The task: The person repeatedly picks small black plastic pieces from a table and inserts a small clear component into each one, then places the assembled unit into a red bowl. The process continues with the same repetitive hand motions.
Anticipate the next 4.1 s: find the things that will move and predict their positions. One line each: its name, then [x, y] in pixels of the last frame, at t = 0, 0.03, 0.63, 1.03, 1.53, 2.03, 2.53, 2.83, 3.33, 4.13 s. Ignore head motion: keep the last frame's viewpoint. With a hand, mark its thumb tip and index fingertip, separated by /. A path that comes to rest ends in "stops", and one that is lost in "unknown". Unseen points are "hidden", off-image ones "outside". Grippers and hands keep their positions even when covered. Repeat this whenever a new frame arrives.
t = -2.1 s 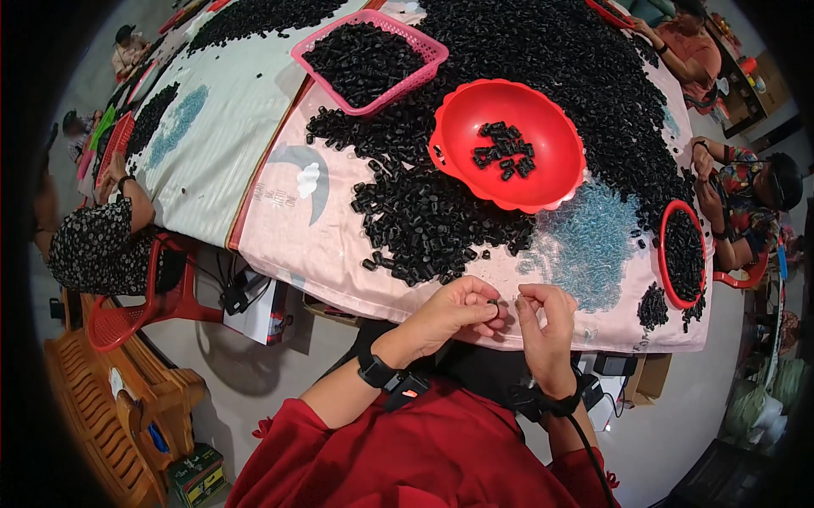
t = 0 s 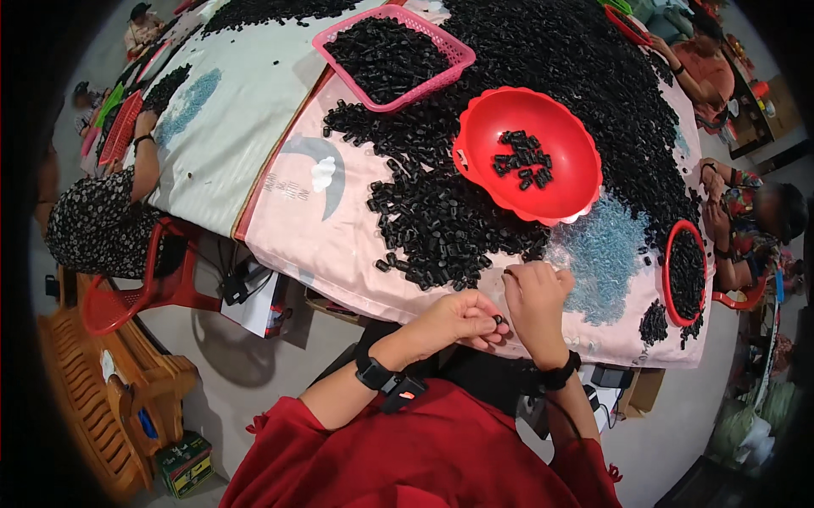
small black plastic insert: [507, 272] [510, 276] [511, 309] [511, 312] hidden hidden hidden hidden hidden hidden
left hand: [492, 322]/[496, 316] [492, 320]/[496, 314] [496, 317]/[499, 312] [500, 318]/[501, 314] [504, 321]/[506, 325] [503, 322]/[504, 331] [500, 332]/[501, 346] [493, 323]/[497, 328] [491, 317]/[505, 326] [488, 269]/[484, 265]
right hand: [509, 279]/[511, 274] [511, 282]/[513, 277] [515, 317]/[515, 307] [510, 327]/[512, 309] [504, 338]/[513, 318] [501, 341]/[511, 329] [492, 351]/[505, 352] [526, 317]/[537, 288] [548, 291]/[549, 282] [545, 291]/[548, 283]

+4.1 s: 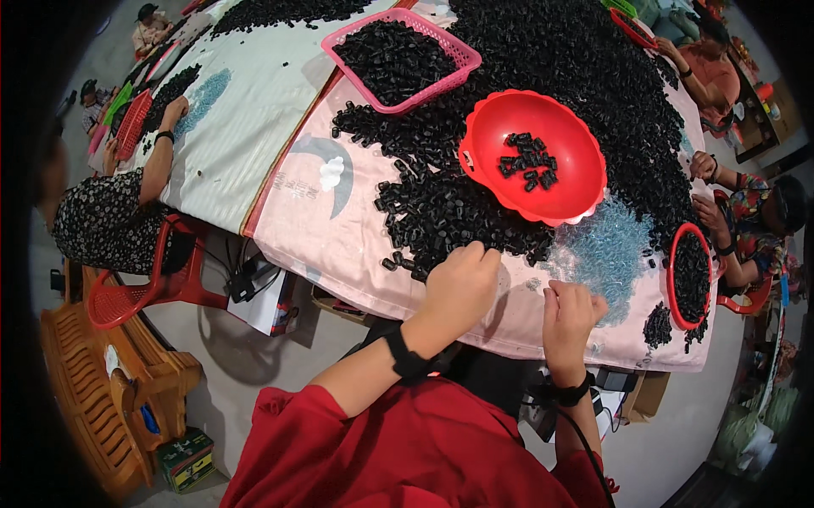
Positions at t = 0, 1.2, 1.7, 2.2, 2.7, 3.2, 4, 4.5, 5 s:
left hand: [493, 269]/[489, 265] [475, 307]/[469, 315] [481, 303]/[477, 312] [479, 296]/[477, 307] [480, 299]/[478, 305] [488, 308]/[475, 290] [493, 321]/[507, 321] [492, 322]/[504, 322] [492, 319]/[508, 314]
right hand: [549, 292]/[553, 284] [499, 296]/[486, 260] [499, 274]/[484, 240] [494, 282]/[485, 245] [500, 284]/[488, 248] [521, 301]/[512, 269] [527, 320]/[528, 311] [515, 329]/[516, 321] [519, 328]/[521, 320]

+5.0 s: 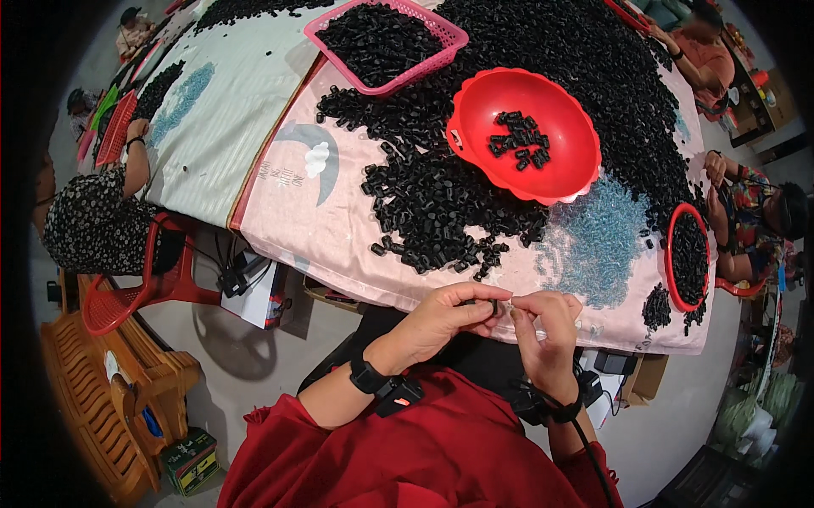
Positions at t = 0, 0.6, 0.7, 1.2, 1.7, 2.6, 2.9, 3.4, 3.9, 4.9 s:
black plastic socket piece: [493, 306] [494, 304] [496, 306] [495, 308] [505, 294] [467, 317] [476, 317] [485, 309] [505, 309] [505, 305]
left hand: [487, 303]/[504, 298] [490, 305]/[502, 302] [491, 307]/[500, 303] [491, 306]/[497, 302] [499, 288]/[508, 286] [462, 318]/[470, 317] [470, 317]/[480, 318] [478, 307]/[491, 311] [495, 306]/[510, 308] [499, 306]/[508, 300]
right hand: [515, 312]/[517, 303] [515, 308]/[516, 301] [511, 311]/[510, 303] [508, 311]/[504, 300] [516, 303]/[501, 282] [482, 288]/[480, 282] [486, 280]/[483, 275] [528, 247]/[516, 247] [557, 187]/[543, 185] [521, 305]/[516, 290]

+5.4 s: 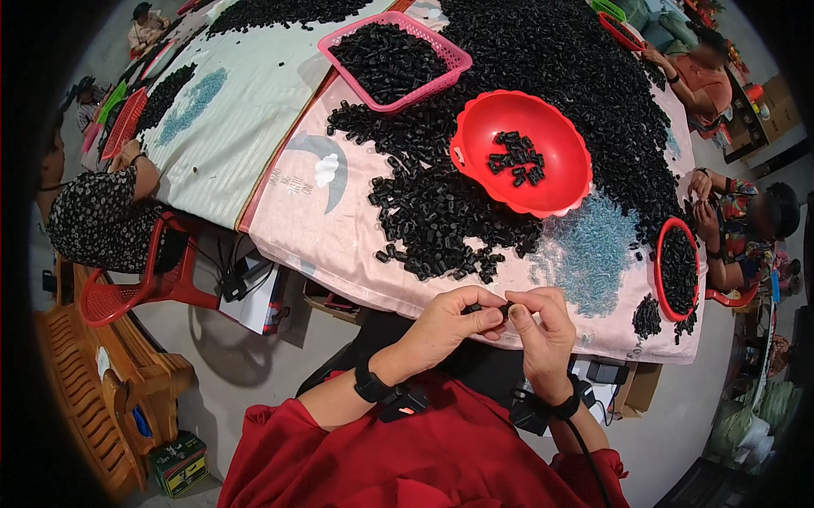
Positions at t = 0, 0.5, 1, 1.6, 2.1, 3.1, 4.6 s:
black plastic socket piece: [502, 310] [501, 308] [501, 315] [500, 319] [497, 323] [495, 326] [476, 283]
left hand: [496, 311]/[504, 308] [492, 308]/[501, 310] [494, 312]/[502, 317] [493, 311]/[499, 321] [491, 311]/[499, 325] [493, 319]/[490, 334] [473, 263]/[484, 283]
right hand: [512, 309]/[509, 296] [502, 320]/[507, 296] [497, 330]/[507, 301] [500, 333]/[508, 304] [496, 336]/[506, 308] [489, 339]/[498, 318] [547, 284]/[551, 274]

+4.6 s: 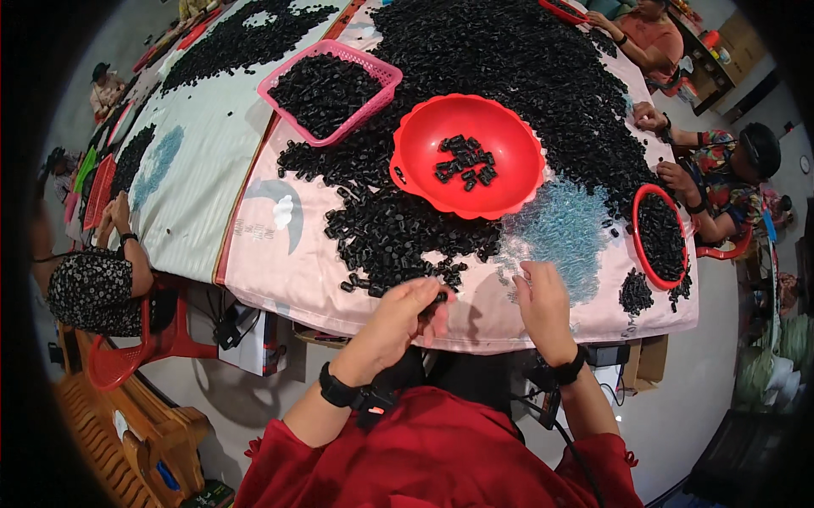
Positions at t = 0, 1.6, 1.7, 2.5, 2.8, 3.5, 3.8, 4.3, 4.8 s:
black plastic socket piece: hidden hidden hidden [467, 300] [475, 325] [474, 325] [474, 325] [474, 352] [469, 342]
small clear component: hidden hidden hidden hidden [518, 295] [479, 323] [478, 325] hidden hidden
left hand: [432, 279]/[450, 295] [438, 282]/[439, 274] [438, 280]/[438, 271] [463, 304]/[466, 297] [472, 330]/[486, 318] [467, 329]/[478, 317] [469, 329]/[477, 319] [468, 354]/[477, 348] [462, 344]/[475, 338]
right hand: [520, 282]/[521, 271] [530, 278]/[532, 271] [530, 279]/[532, 270] [531, 270]/[535, 265] [521, 289]/[517, 285] [487, 326]/[482, 319] [482, 329]/[476, 319] [481, 306]/[480, 290] [472, 305]/[475, 296]

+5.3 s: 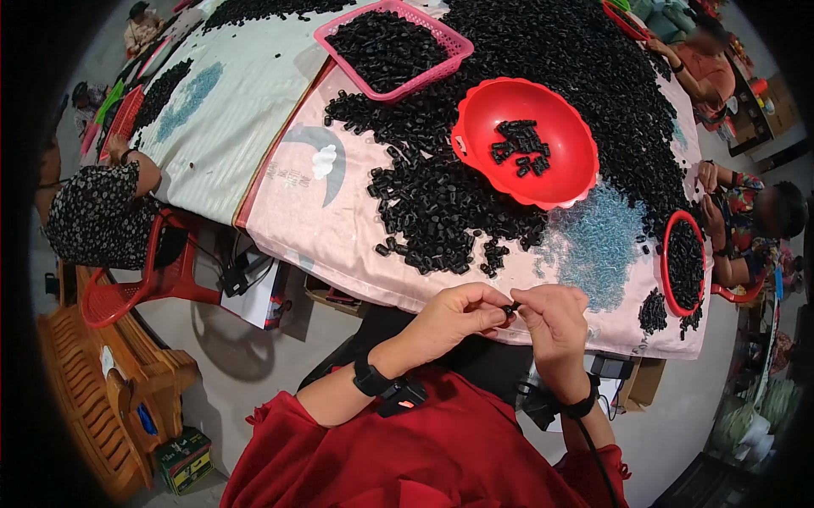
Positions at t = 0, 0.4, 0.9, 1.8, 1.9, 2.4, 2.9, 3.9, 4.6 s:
black plastic socket piece: [506, 310] [505, 307] [508, 310] [508, 312] [509, 312] [510, 316] [505, 322] [502, 327] hidden
left hand: [501, 314]/[509, 307] [500, 312]/[507, 304] [501, 314]/[506, 309] [499, 317]/[506, 314] [500, 317]/[507, 314] [503, 313]/[507, 318] [498, 314]/[503, 329] [498, 318]/[499, 330] [501, 289]/[512, 292]
right hand: [522, 307]/[519, 294] [519, 310]/[519, 298] [516, 316]/[516, 302] [507, 330]/[513, 307] [506, 329]/[515, 310] [502, 331]/[514, 311] [500, 336]/[514, 327] [494, 339]/[505, 326] [546, 283]/[550, 283]

